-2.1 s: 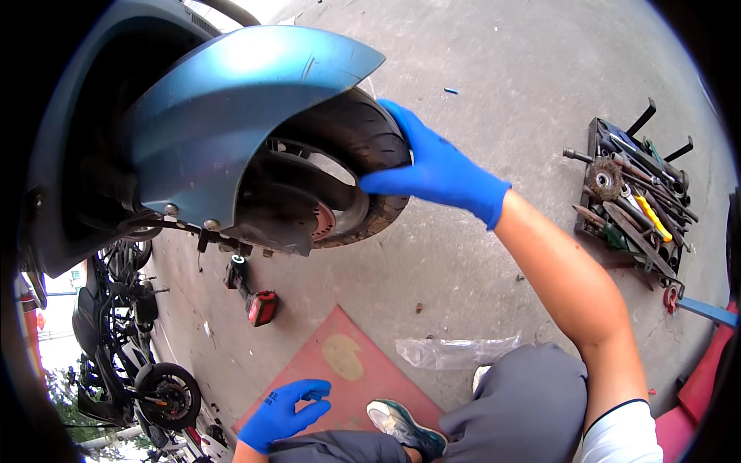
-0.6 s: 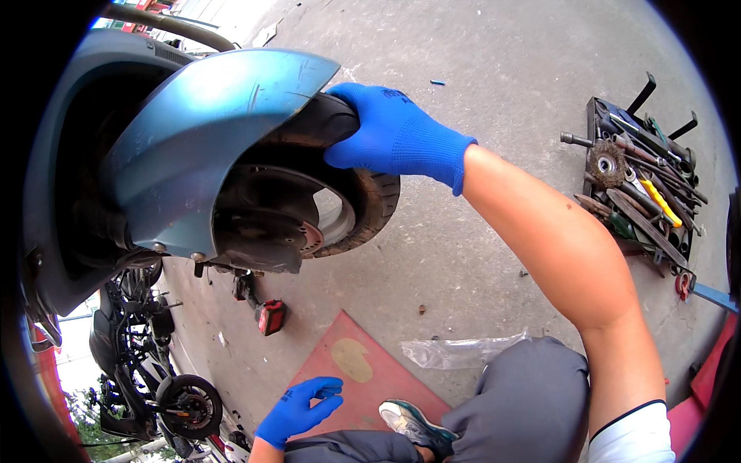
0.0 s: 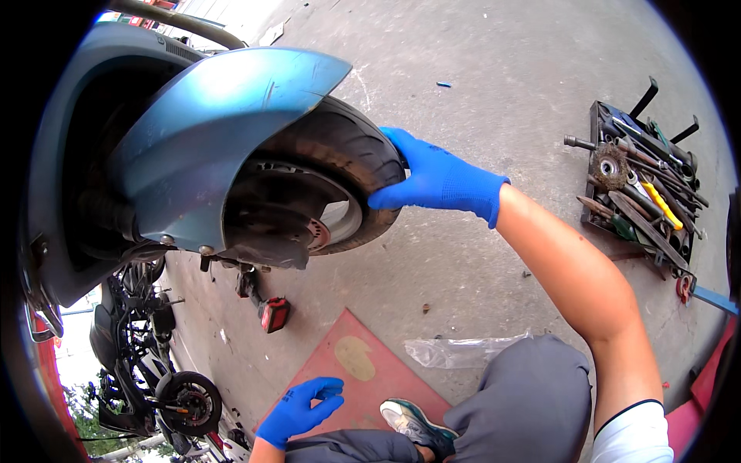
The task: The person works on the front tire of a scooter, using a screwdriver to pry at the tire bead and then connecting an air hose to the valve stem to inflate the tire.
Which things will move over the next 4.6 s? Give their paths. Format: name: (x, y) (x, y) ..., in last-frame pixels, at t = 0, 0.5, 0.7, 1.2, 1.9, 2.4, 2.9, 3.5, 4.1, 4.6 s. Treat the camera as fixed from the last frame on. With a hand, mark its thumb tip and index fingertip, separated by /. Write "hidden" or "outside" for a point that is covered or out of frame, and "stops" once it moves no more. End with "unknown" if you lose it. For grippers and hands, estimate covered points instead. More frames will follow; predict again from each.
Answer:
right hand: (373, 202)/(371, 137) (330, 163)/(333, 116) (335, 157)/(330, 108) (346, 182)/(346, 120) (338, 155)/(336, 113) (349, 175)/(341, 117) (311, 154)/(317, 99) (344, 190)/(357, 115) (326, 151)/(331, 109) (320, 163)/(326, 106)

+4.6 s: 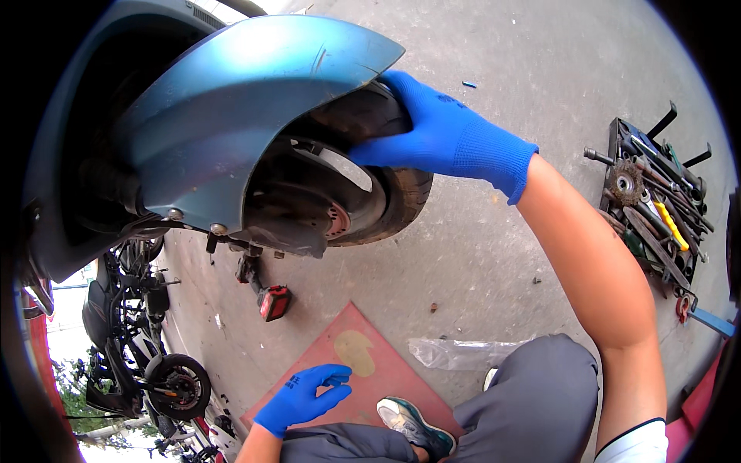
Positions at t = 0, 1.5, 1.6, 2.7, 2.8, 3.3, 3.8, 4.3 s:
scooter front wheel with black tire: (343, 171) (338, 146) (340, 146) (334, 178) (331, 179) (341, 183) (326, 173) (341, 177)
left hand: (345, 393)/(348, 373) (401, 191)/(377, 189) (404, 195)/(381, 192) (438, 273)/(437, 240) (440, 281)/(444, 250) (371, 308)/(362, 294) (398, 179)/(360, 156) (393, 151)/(365, 144)
right hand: (354, 146)/(360, 90) (353, 126)/(353, 88) (353, 127)/(353, 88) (344, 134)/(354, 90) (341, 133)/(351, 90) (342, 133)/(346, 91) (346, 133)/(361, 93) (675, 211)/(674, 213)

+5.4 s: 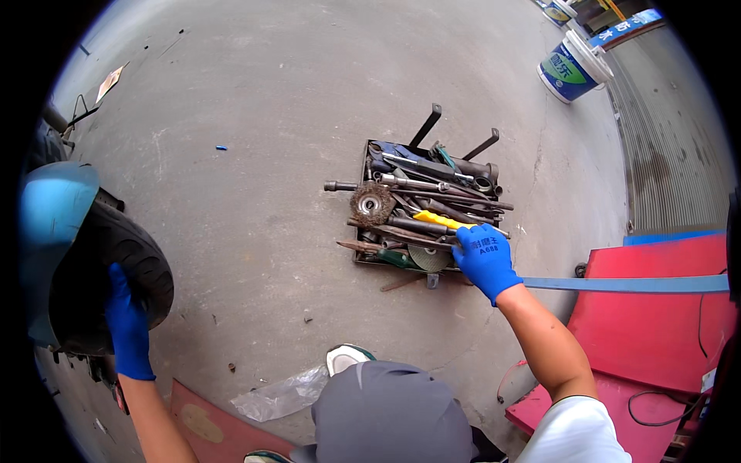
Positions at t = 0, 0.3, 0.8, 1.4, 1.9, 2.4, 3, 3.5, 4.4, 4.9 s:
scooter front wheel with black tire: (110, 284) (103, 284) (102, 283) (109, 287) (113, 279) (117, 288) (117, 272) (113, 273) (118, 267) (122, 268)
long green-handled screwdriver: (403, 263) (403, 263) (412, 270) (425, 270) (439, 228) (377, 227) (208, 306) (217, 316) (190, 322) (201, 311)
left hand: (112, 267)/(124, 252) (88, 275)/(104, 254) (88, 270)/(105, 250) (103, 272)/(115, 253) (105, 273)/(114, 255) (133, 266)/(133, 250) (162, 268)/(132, 247) (159, 275)/(134, 254) (175, 271)/(141, 249) (179, 283)/(148, 259)
right hand: (456, 244)/(462, 240) (429, 320)/(439, 319) (434, 289)/(439, 279) (453, 299)/(454, 291) (460, 244)/(438, 229) (368, 205)/(359, 212) (184, 305)/(199, 308) (174, 318)/(183, 316) (152, 309)/(170, 319) (169, 308)/(187, 317)

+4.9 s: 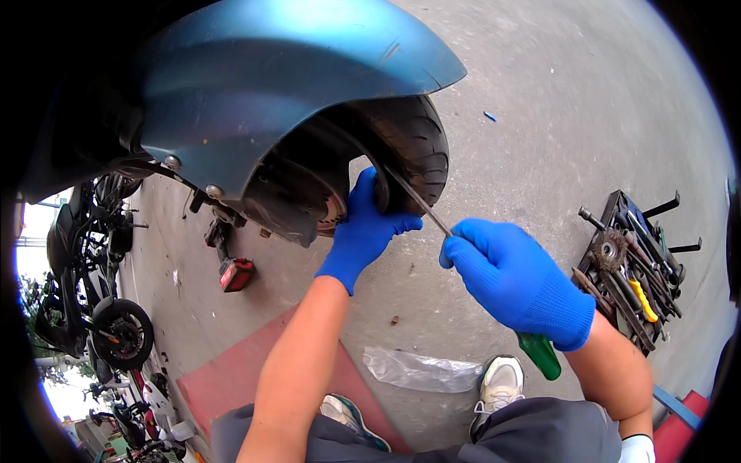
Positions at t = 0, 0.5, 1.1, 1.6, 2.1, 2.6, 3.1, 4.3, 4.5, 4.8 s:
scooter front wheel with black tire: (353, 168) (361, 165) (366, 161) (363, 160) (370, 159) (364, 161) (343, 164) (364, 161) stops
long green-handled screwdriver: (475, 266) (479, 266) (480, 250) (473, 259) (475, 259) (502, 254) (514, 291) (459, 252) stops
left hand: (421, 219)/(388, 176) (406, 227)/(374, 180) (406, 220)/(376, 186) (403, 227)/(370, 184) (405, 223)/(373, 191) (409, 225)/(374, 184) (400, 220)/(377, 192) stops
right hand: (456, 246)/(456, 263) (460, 250)/(461, 265) (461, 231)/(469, 246) (460, 258)/(467, 258) (465, 259)/(472, 259) (493, 250)/(498, 245) (501, 274)/(500, 280) (452, 255)/(461, 261) (459, 262)/(464, 269) (444, 237)/(452, 249)

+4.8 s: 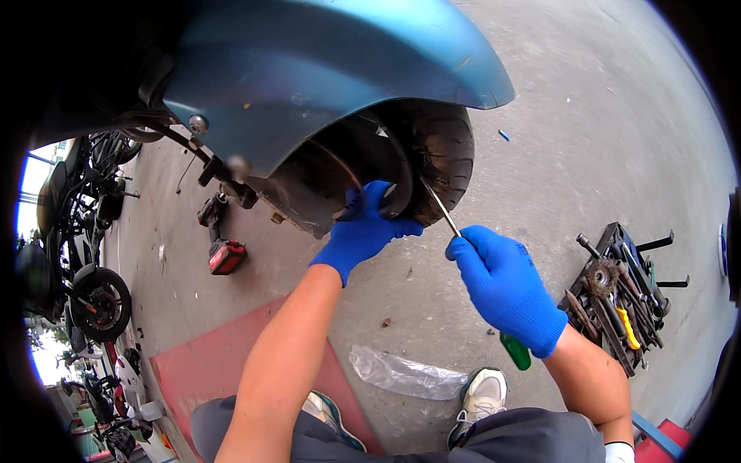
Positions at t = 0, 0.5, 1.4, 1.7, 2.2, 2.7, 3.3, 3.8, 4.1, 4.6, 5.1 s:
scooter front wheel with black tire: (382, 162) (378, 162) (364, 165) (365, 166) (371, 167) (363, 168) (361, 167) (364, 168) (364, 166) (369, 166) (361, 166)
long green-handled screwdriver: (475, 264) (493, 248) (477, 276) (474, 270) (489, 252) (512, 329) (513, 309) (468, 272) (459, 263) (468, 280) (435, 276)
left hand: (409, 227)/(385, 196) (404, 228)/(380, 195) (390, 237)/(364, 193) (396, 238)/(367, 198) (398, 236)/(367, 195) (394, 238)/(368, 202) (367, 233)/(349, 199) (383, 233)/(361, 200) (376, 233)/(353, 196) (368, 232)/(347, 192) (371, 233)/(350, 199)
right hand: (460, 246)/(463, 259) (480, 239)/(476, 255) (462, 257)/(461, 269) (463, 256)/(462, 270) (479, 250)/(479, 247) (512, 281)/(505, 295) (513, 298)/(504, 315) (462, 255)/(456, 285) (457, 248)/(448, 279) (463, 273)/(463, 292) (431, 263)/(425, 284)

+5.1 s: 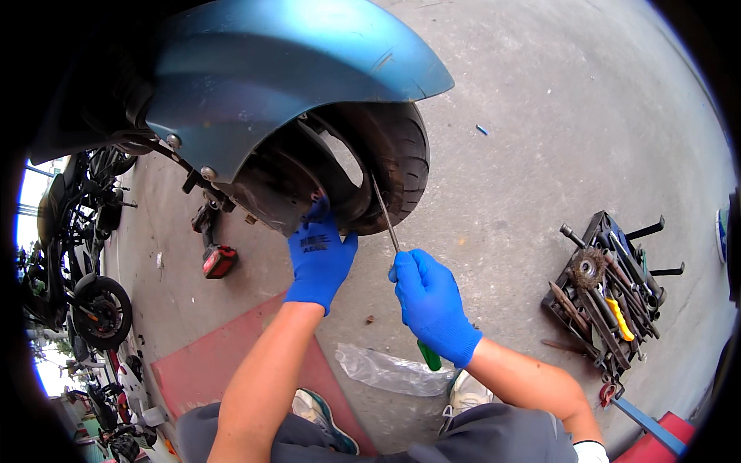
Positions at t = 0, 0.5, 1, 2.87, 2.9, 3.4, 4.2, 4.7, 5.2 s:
scooter front wheel with black tire: (338, 169) (341, 171) (340, 168) (355, 172) (355, 172) (354, 175) (341, 175) (331, 174) (332, 171)
long green-handled screwdriver: (405, 271) (411, 269) (406, 257) (412, 211) (412, 211) (458, 241) (503, 286) (495, 301) (472, 311)
left hand: (350, 233)/(329, 201) (348, 233)/(328, 202) (355, 234)/(332, 201) (380, 227)/(352, 198) (381, 227)/(352, 198) (368, 229)/(347, 195) (343, 233)/(322, 196) (337, 237)/(315, 207) (434, 255)/(426, 234)
right hand: (400, 258)/(397, 278) (406, 260)/(407, 275) (402, 253)/(404, 267) (405, 210)/(406, 217) (406, 210)/(407, 218) (454, 244)/(452, 251) (502, 282)/(505, 282) (491, 298)/(489, 299) (476, 323)/(474, 324)

